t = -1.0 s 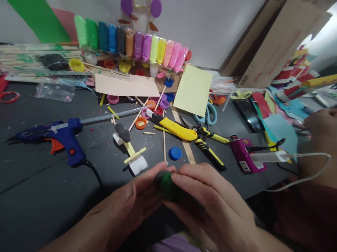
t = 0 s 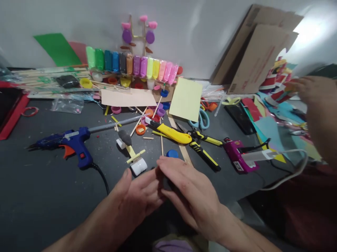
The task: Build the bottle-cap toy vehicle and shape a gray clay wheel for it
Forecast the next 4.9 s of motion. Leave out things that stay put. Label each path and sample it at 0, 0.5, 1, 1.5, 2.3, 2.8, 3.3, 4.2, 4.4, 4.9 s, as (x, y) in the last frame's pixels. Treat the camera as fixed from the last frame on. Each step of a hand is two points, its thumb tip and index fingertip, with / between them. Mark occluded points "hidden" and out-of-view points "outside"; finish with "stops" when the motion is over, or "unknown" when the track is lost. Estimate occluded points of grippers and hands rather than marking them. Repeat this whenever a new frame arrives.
gray clay disc: (143, 182) (131, 193) (131, 190) (131, 186) (134, 191) (131, 192) (127, 193) (126, 192) (126, 192) (151, 191)
green bottle cap: (174, 175) (173, 176) (173, 176) (173, 176) (155, 187) (140, 196) (137, 196) (132, 193) (133, 193) (159, 187)
left hand: (137, 159)/(176, 167) (113, 154)/(158, 157) (117, 154)/(155, 156) (119, 155)/(154, 156) (113, 153)/(155, 154) (109, 155)/(151, 156) (108, 158)/(150, 155) (111, 160)/(150, 158) (117, 157)/(150, 157) (150, 184)/(157, 168)
right hand: (165, 192)/(154, 172) (145, 233)/(130, 205) (144, 225)/(130, 201) (148, 219)/(129, 205) (175, 183)/(170, 171) (146, 206)/(140, 194) (143, 203)/(139, 189) (140, 201)/(131, 195) (141, 203)/(131, 190) (162, 197)/(153, 177)

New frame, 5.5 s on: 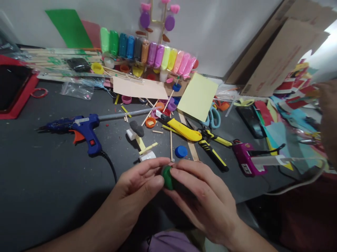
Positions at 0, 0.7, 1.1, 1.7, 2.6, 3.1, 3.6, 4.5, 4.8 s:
gray clay disc: (161, 175) (163, 175) (166, 176) (165, 178) (165, 176) (163, 175) (163, 177) (161, 169) (159, 168)
green bottle cap: (168, 177) (172, 183) (192, 163) (190, 162) (187, 160) (185, 163) (166, 137) (171, 136) (171, 136)
blue bottle cap: (181, 151) (181, 151) (181, 151) (181, 151) (181, 151) (181, 151) (171, 130) (171, 125) (171, 125)
yellow utility knife: (180, 127) (180, 127) (180, 127) (180, 127) (180, 127) (180, 127) (175, 121) (188, 126) (188, 126)
left hand: (170, 172)/(174, 160) (165, 170)/(169, 166) (167, 170)/(169, 165) (167, 174)/(168, 167) (166, 176)/(168, 173) (161, 171)/(164, 171) (163, 173)/(165, 172) (160, 171)/(163, 171) (155, 169)/(159, 174)
right hand: (171, 185)/(169, 173) (178, 192)/(175, 189) (191, 170)/(193, 153) (171, 185)/(171, 179) (170, 177)/(168, 176) (184, 169)/(183, 158) (171, 136)/(171, 134) (162, 170)/(163, 169) (160, 171)/(161, 169)

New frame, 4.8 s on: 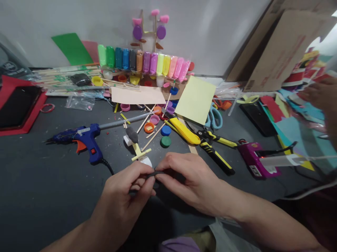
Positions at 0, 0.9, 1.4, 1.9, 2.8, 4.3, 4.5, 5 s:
gray clay disc: (155, 174) (153, 168) (152, 170) (150, 175) (152, 184) (157, 187) (153, 182) (151, 176)
left hand: (151, 175)/(156, 180) (151, 170)/(154, 167) (155, 172)/(158, 169) (160, 170)/(157, 169) (158, 177)/(159, 179) (162, 183)/(161, 180) (162, 182)/(161, 174) (166, 176)/(162, 160)
right hand: (156, 177)/(157, 175) (156, 171)/(155, 170) (156, 173)/(153, 171) (152, 195)/(136, 155) (148, 218)/(136, 153) (150, 224)/(131, 171) (153, 231)/(134, 164) (156, 195)/(137, 162)

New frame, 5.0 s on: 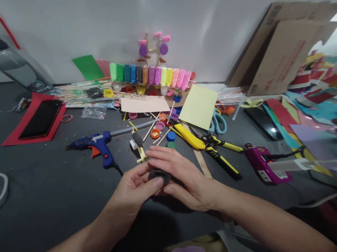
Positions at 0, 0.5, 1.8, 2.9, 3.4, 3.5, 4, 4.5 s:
gray clay disc: (160, 178) (163, 183) (163, 185) (162, 182) (164, 182) (162, 182) (161, 184) (158, 180)
left hand: (173, 177)/(169, 164) (173, 181)/(170, 176) (174, 177)/(172, 184) (168, 176)/(172, 177) (170, 179)/(172, 178) (170, 176)/(170, 177) (170, 178)/(167, 176) (167, 174)/(162, 170)
right hand: (165, 194)/(147, 165) (169, 208)/(145, 167) (166, 219)/(146, 163) (163, 207)/(145, 160) (167, 204)/(145, 155) (167, 204)/(147, 155) (159, 214)/(146, 155) (153, 215)/(150, 147)

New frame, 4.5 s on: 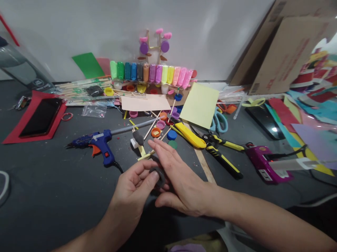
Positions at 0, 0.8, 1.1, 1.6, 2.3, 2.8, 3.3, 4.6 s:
gray clay disc: (160, 178) (164, 183) (166, 186) (164, 179) (167, 184) (166, 186) (166, 187) (159, 179)
left hand: (168, 173)/(163, 168) (173, 178)/(171, 176) (171, 181)/(171, 176) (171, 175)/(170, 168) (174, 178)/(174, 177) (173, 181)/(173, 177) (173, 183)/(173, 176) (172, 171)/(166, 169)
right hand: (155, 214)/(151, 146) (156, 214)/(145, 164) (156, 212)/(144, 165) (161, 200)/(145, 163) (163, 211)/(144, 161) (163, 211)/(145, 165) (161, 214)/(144, 163) (168, 207)/(150, 159)

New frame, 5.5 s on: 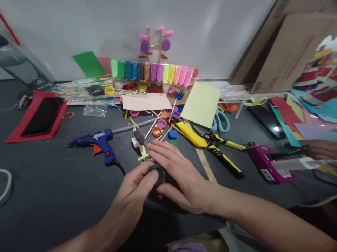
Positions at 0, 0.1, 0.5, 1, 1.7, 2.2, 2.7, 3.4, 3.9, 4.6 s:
left hand: (163, 168)/(169, 164) (168, 168)/(168, 162) (170, 169)/(165, 166) (170, 170)/(164, 164) (170, 169)/(164, 162) (171, 169)/(166, 166) (170, 173)/(169, 167) (169, 170)/(172, 170) (169, 171)/(170, 174) (171, 169)/(172, 171)
right hand: (157, 192)/(146, 155) (157, 192)/(146, 157) (159, 199)/(147, 155) (156, 203)/(148, 154) (150, 203)/(148, 153) (158, 190)/(150, 159) (164, 201)/(151, 163) (158, 201)/(148, 153) (158, 204)/(149, 151) (163, 204)/(149, 151)

